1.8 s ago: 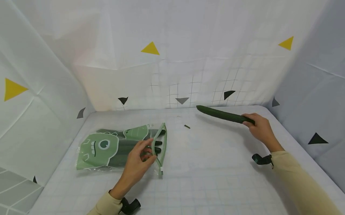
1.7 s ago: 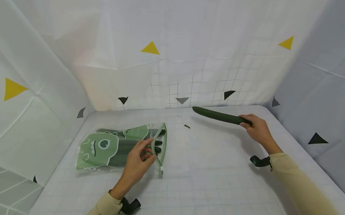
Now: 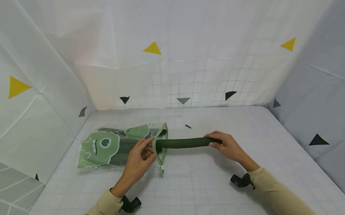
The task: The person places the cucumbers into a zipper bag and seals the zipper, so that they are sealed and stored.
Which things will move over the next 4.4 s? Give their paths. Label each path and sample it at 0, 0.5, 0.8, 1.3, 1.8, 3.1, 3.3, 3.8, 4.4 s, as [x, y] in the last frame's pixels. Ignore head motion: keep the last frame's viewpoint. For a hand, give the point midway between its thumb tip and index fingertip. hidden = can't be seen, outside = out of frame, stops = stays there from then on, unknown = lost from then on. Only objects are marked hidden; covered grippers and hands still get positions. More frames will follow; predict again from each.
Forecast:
long dark green cucumber: [188, 143] [176, 147] [171, 146] [160, 145] [159, 146] [150, 145] [146, 145] [137, 145] [132, 145]
right hand: [210, 141] [198, 145] [192, 145] [177, 144] [177, 146] [179, 145] [176, 145] [167, 146] [161, 144]

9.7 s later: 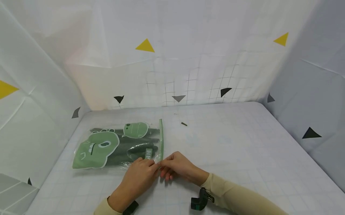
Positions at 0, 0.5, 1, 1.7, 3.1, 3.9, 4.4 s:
right hand: [162, 169] [163, 166] [161, 167] [162, 161] [163, 148] [163, 140] [164, 135]

